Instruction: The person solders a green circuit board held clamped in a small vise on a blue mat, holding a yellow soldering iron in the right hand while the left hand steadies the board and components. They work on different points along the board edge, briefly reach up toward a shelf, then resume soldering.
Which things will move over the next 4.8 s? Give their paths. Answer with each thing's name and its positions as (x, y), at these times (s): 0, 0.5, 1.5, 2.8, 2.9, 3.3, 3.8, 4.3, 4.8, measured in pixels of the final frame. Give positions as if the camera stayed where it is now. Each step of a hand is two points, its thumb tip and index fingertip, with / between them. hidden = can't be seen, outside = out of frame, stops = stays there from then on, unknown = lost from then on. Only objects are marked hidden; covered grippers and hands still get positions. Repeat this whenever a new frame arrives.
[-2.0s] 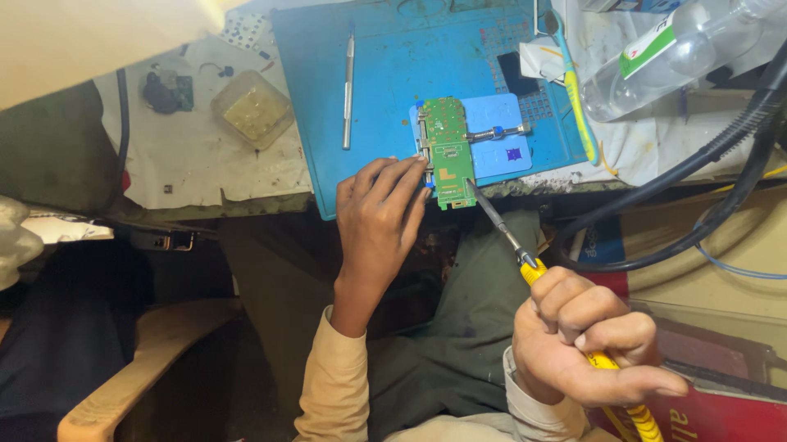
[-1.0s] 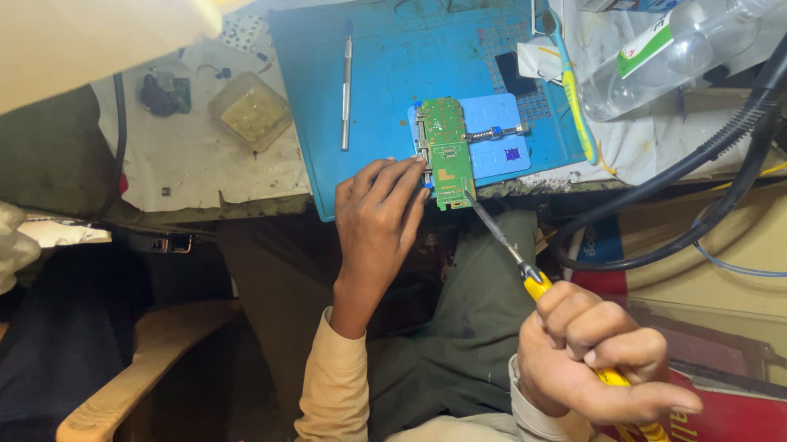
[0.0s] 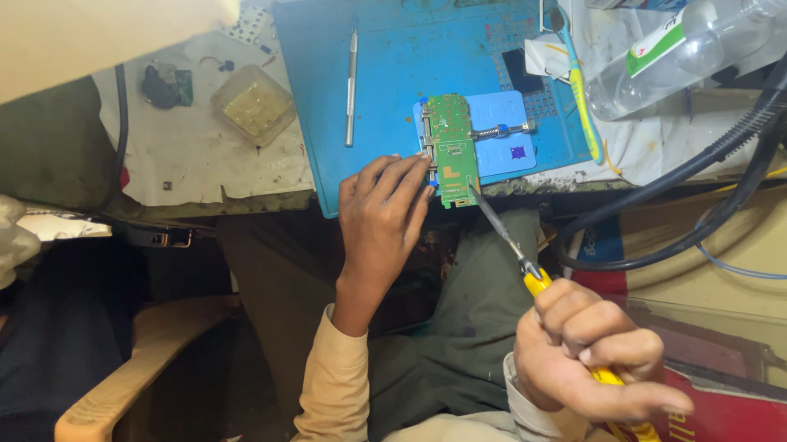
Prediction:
yellow soldering iron: (540, 284) (543, 275) (558, 285) (543, 274) (550, 285) (548, 292) (565, 283) (560, 289) (552, 281)
right hand: (692, 413)/(606, 357) (685, 396)/(602, 339) (726, 413)/(622, 349) (700, 407)/(610, 348) (703, 410)/(607, 349) (710, 412)/(611, 354) (731, 418)/(635, 351) (730, 424)/(627, 357) (726, 402)/(625, 347)

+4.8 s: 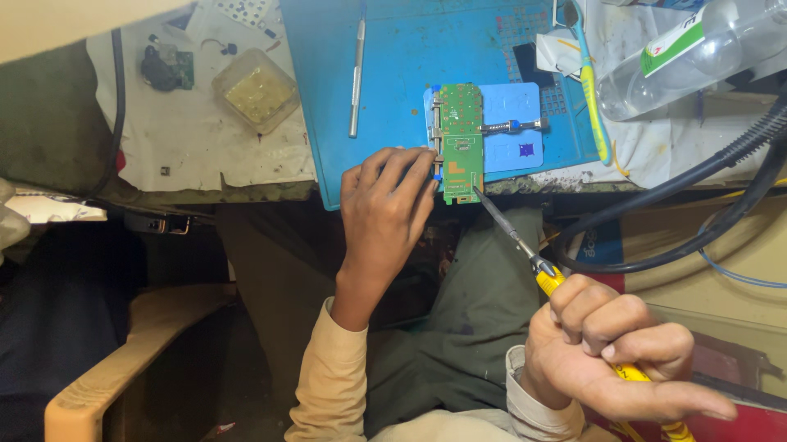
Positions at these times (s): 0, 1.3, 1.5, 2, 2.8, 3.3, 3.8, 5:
right hand: (721, 409)/(622, 350) (714, 416)/(620, 349) (714, 411)/(621, 351) (716, 417)/(618, 355) (705, 403)/(614, 344) (711, 413)/(618, 354) (715, 412)/(620, 352) (710, 402)/(618, 348)

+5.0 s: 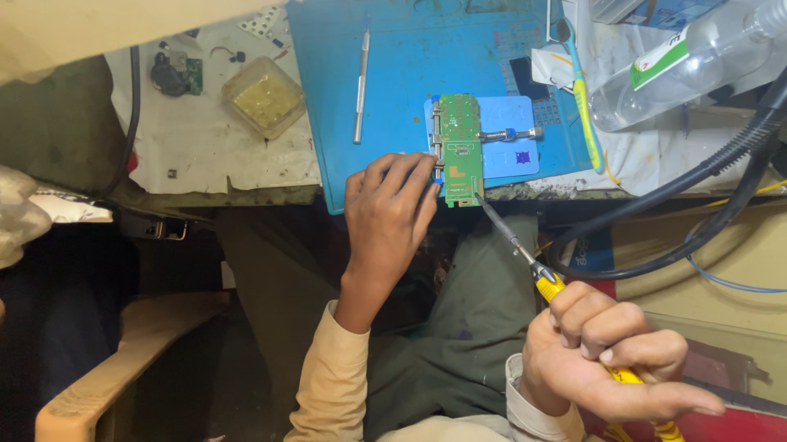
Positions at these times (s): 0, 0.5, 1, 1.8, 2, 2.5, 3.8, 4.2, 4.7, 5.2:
yellow soldering iron: (552, 289) (546, 284) (544, 279) (547, 287) (545, 283) (541, 282) (539, 277) (540, 283) (536, 279) (541, 288)
right hand: (701, 404)/(612, 352) (697, 402)/(606, 349) (698, 396)/(607, 346) (703, 400)/(612, 350) (697, 397)/(608, 346) (692, 396)/(604, 342) (682, 406)/(599, 343) (684, 415)/(600, 352) (676, 407)/(595, 349) (675, 407)/(598, 348)

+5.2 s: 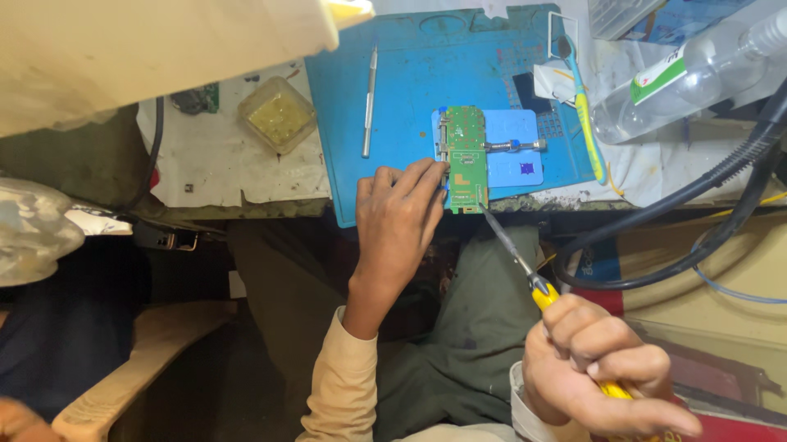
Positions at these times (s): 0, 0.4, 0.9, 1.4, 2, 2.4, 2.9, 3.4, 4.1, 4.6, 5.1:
yellow soldering iron: (547, 298) (542, 295) (539, 287) (520, 293) (542, 289) (533, 286) (550, 284) (592, 233) (580, 255) (526, 292) (514, 298)
left hand: (442, 196)/(443, 161) (442, 196)/(443, 161) (441, 196)/(443, 162) (442, 195)/(443, 162) (440, 195)/(441, 163) (437, 193)/(440, 161) (435, 193)/(439, 162) (435, 192)/(439, 159) (424, 283)/(419, 269) (413, 312)/(403, 291) (408, 313)/(399, 292)
right hand: (685, 419)/(605, 359) (680, 423)/(602, 359) (686, 420)/(603, 360) (623, 346)/(559, 320) (707, 433)/(619, 362) (692, 405)/(607, 346) (719, 381)/(636, 336) (776, 250)/(684, 256) (753, 308)/(674, 293) (671, 408)/(583, 349) (649, 430)/(563, 371)

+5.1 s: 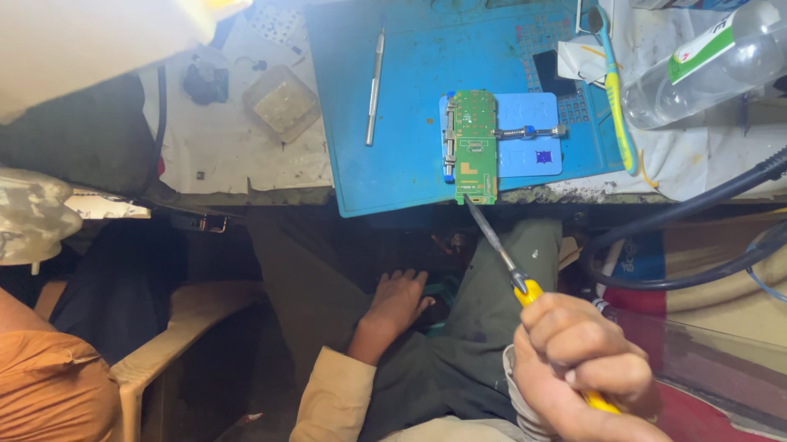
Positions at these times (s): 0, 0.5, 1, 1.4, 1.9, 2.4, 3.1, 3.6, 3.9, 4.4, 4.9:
yellow soldering iron: (529, 293) (517, 283) (526, 295) (525, 288) (519, 291) (522, 288) (511, 292) (511, 288) (514, 288) (510, 281) (520, 292)
right hand: outside/(578, 374) (613, 433)/(550, 365) (514, 381)/(550, 369) (628, 431)/(563, 367) (593, 405)/(572, 371) outside/(564, 369) (484, 378)/(531, 365) (542, 382)/(543, 363) (616, 438)/(547, 369) (621, 434)/(549, 364) (624, 426)/(553, 368)

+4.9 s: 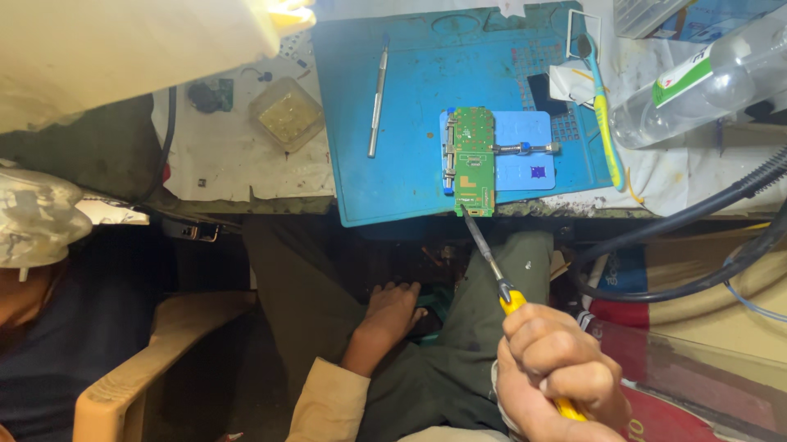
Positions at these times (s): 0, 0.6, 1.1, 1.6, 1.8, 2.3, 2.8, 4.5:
yellow soldering iron: (514, 303) (521, 299) (515, 290) (515, 296) (516, 288) (556, 286) (551, 273) (627, 169)
left hand: (424, 313)/(415, 292) (422, 313)/(414, 294) (422, 315)/(414, 294) (423, 314)/(415, 293) (423, 312)/(415, 290) (484, 333)/(485, 319) (514, 283)/(538, 250) (470, 136)/(471, 118)
right hand: (617, 435)/(547, 378) (629, 441)/(557, 378) (625, 439)/(553, 367) outside/(550, 377) (636, 422)/(562, 356) (669, 416)/(615, 350) (640, 371)/(577, 317) (638, 215)/(643, 209)

